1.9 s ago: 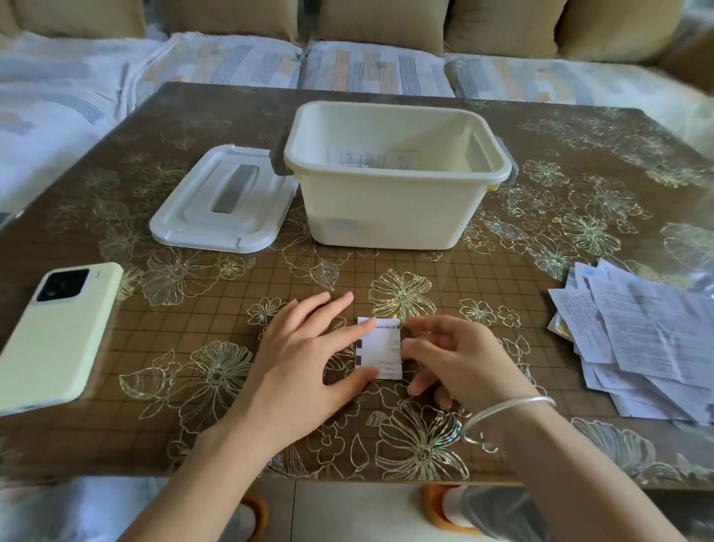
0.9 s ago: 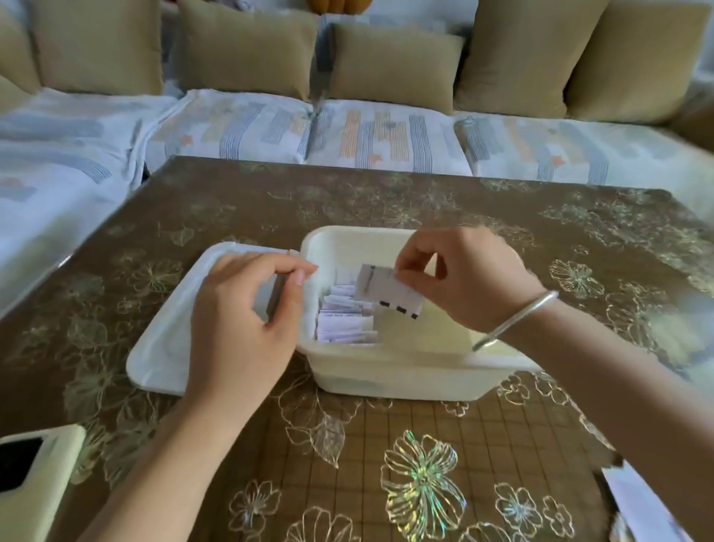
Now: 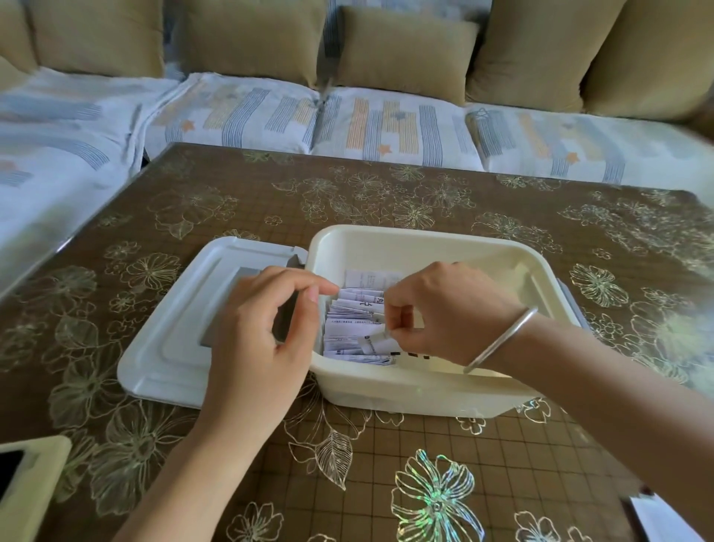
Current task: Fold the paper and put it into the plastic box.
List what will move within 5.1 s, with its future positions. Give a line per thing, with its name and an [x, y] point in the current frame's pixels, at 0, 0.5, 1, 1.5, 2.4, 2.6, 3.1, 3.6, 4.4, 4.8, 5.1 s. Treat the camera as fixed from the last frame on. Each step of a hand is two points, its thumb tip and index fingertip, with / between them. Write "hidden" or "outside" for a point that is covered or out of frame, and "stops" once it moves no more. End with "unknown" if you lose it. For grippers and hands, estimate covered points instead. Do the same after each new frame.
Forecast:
small white printed leaflet: hidden hidden hidden outside [497, 536] [494, 531] outside outside outside outside outside
left hand: [311, 285]/[335, 286] [309, 284]/[332, 288] [430, 322]/[450, 330] outside outside/[464, 528] outside/[458, 497] outside outside outside outside outside
right hand: [395, 326]/[396, 328] [358, 337]/[352, 338] [528, 330]/[526, 341] outside/[689, 525] [522, 516]/[540, 477] [527, 529]/[538, 541] outside outside outside outside outside

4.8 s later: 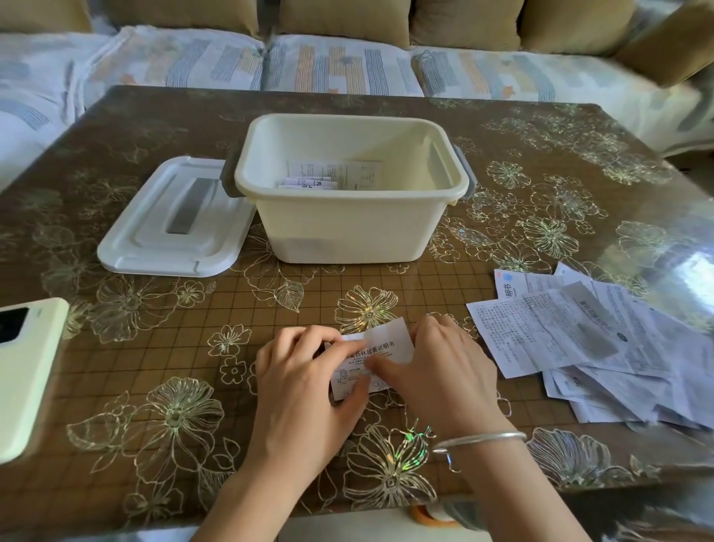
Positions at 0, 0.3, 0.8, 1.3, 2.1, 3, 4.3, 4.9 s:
small white printed leaflet: [371, 356] [368, 356] [350, 355] [349, 365] [336, 252] [317, 191] hidden hidden
leaflet with dark oval logo: [546, 329] [546, 329] [546, 329] [546, 329] [546, 329] [546, 329] [546, 329] [398, 359]
left hand: [368, 373]/[364, 343] [378, 377]/[366, 341] [363, 381]/[357, 339] [348, 384]/[354, 336] [308, 239]/[314, 217] [252, 156]/[260, 159] [350, 206]/[361, 210] [363, 360]/[372, 348]
right hand: [362, 349]/[407, 329] [375, 342]/[399, 326] [372, 394]/[354, 371] [377, 382]/[359, 368] [350, 243]/[356, 251] [320, 164]/[316, 173] [434, 158]/[420, 156] [399, 362]/[376, 332]

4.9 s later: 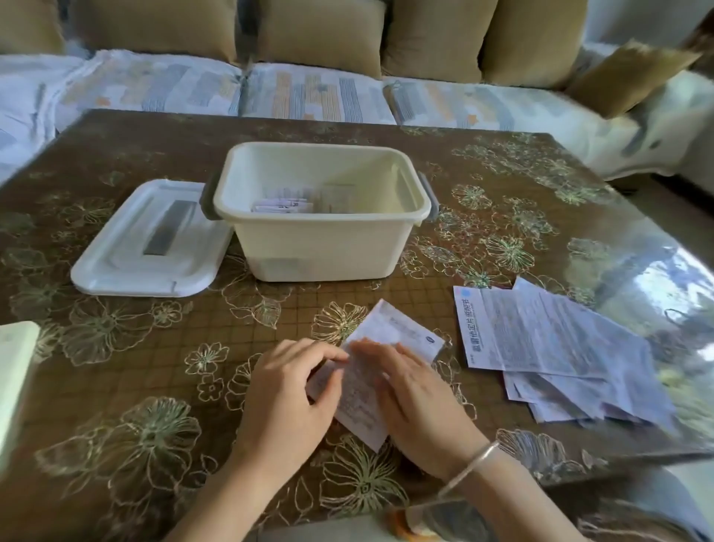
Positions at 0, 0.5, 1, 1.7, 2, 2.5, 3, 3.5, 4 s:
leaflet with dark oval logo: [374, 371] [371, 370] [357, 324] [343, 387] [340, 389] [343, 388] [338, 369] stops
left hand: [339, 373]/[348, 361] [343, 389]/[345, 374] [321, 358]/[280, 285] [316, 408]/[303, 410] [317, 418]/[289, 349] [332, 409]/[336, 387] [324, 383]/[320, 344] [326, 378]/[327, 366] [334, 383]/[329, 364]
right hand: [372, 372]/[351, 345] [391, 341]/[401, 335] [383, 340]/[378, 328] [357, 402]/[373, 372] [356, 401]/[372, 348] [355, 427]/[352, 392] [348, 374]/[347, 345] [331, 384]/[343, 334] [342, 333]/[346, 355]

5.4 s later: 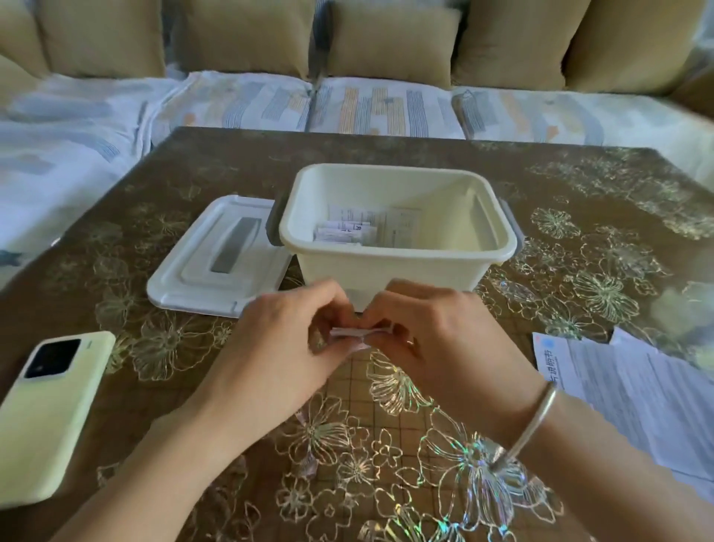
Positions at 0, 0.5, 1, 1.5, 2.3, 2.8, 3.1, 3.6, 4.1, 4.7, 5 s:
leaflet with dark oval logo: [359, 334] [364, 234] [355, 239] hidden hidden hidden hidden hidden hidden hidden hidden
leaflet with blue logo: [602, 391] [602, 391] [602, 391] [602, 391] [614, 399] [463, 423] [465, 423] [423, 358] [411, 412] [396, 419] [399, 420]
left hand: [371, 347]/[360, 334] [303, 197]/[310, 203] [300, 202]/[313, 211] [297, 202]/[311, 210] [428, 350]/[441, 348] [415, 414]/[405, 388] [440, 466]/[405, 397] [380, 404]/[348, 342] [366, 476]/[363, 455] [359, 472]/[334, 400] [359, 465]/[382, 448]
right hand: [366, 337]/[361, 328] [375, 224]/[371, 224] [365, 234]/[363, 231] [335, 244]/[331, 246] [565, 351]/[559, 339] [443, 411]/[416, 375] [452, 409]/[454, 348] [482, 346]/[485, 351] [466, 475]/[464, 462] [445, 460]/[459, 418] [420, 505]/[417, 446]

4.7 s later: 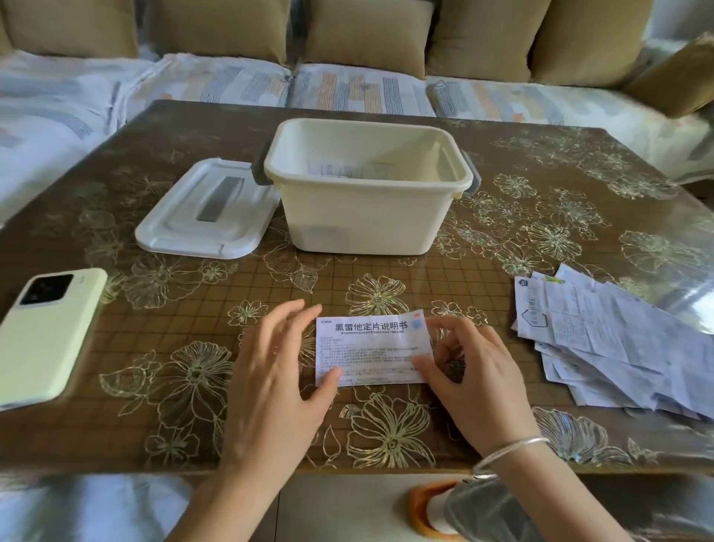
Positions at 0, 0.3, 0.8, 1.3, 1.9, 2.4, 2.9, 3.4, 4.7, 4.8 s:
leaflet with blue logo: [374, 350] [376, 349] [375, 330] [375, 328] [369, 328] [344, 324] [342, 330] [335, 231] [329, 175] [324, 177]
left hand: [339, 370]/[316, 312] [339, 367]/[360, 352] [351, 332]/[351, 317] [346, 335]/[343, 314] [376, 335]/[366, 320] [369, 339]/[357, 308] [340, 330]/[345, 302] [341, 245]/[337, 234] [286, 135]/[291, 137] [286, 130]/[290, 137]
right hand: [414, 363]/[425, 325] [391, 387]/[390, 348] [399, 322]/[395, 317] [384, 325]/[391, 301] [377, 340]/[401, 315] [371, 335]/[357, 342] [350, 331]/[351, 311] [337, 250]/[342, 241] [335, 167]/[330, 172] [331, 169]/[325, 174]

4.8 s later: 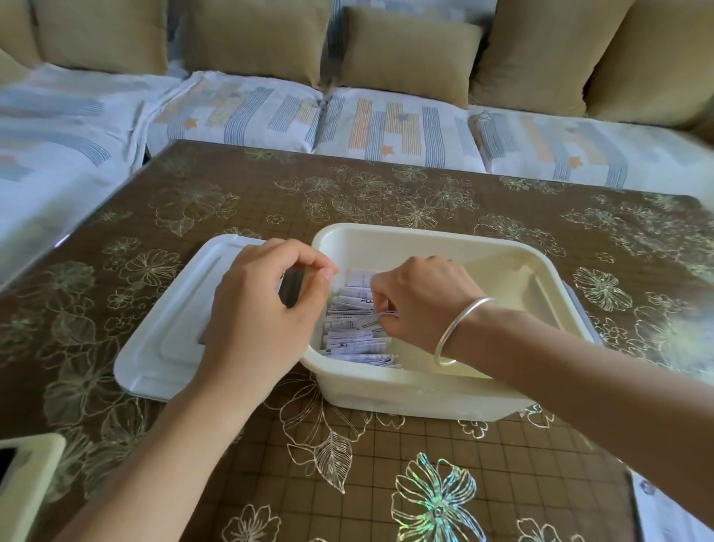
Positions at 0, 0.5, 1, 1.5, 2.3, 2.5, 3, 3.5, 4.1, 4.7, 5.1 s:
leaflet with pentagon logo: [667, 516] [667, 516] [667, 516] outside [484, 521] [487, 522] [453, 494] outside [424, 538] outside outside
left hand: [325, 265]/[330, 270] [327, 267]/[331, 272] [335, 265]/[341, 267] outside outside outside/[392, 503] outside outside outside outside outside/[405, 536]
right hand: [379, 295]/[370, 299] [357, 317]/[357, 321] [415, 277]/[406, 275] outside/[649, 521] outside/[496, 469] [514, 528]/[531, 527] outside outside outside outside outside

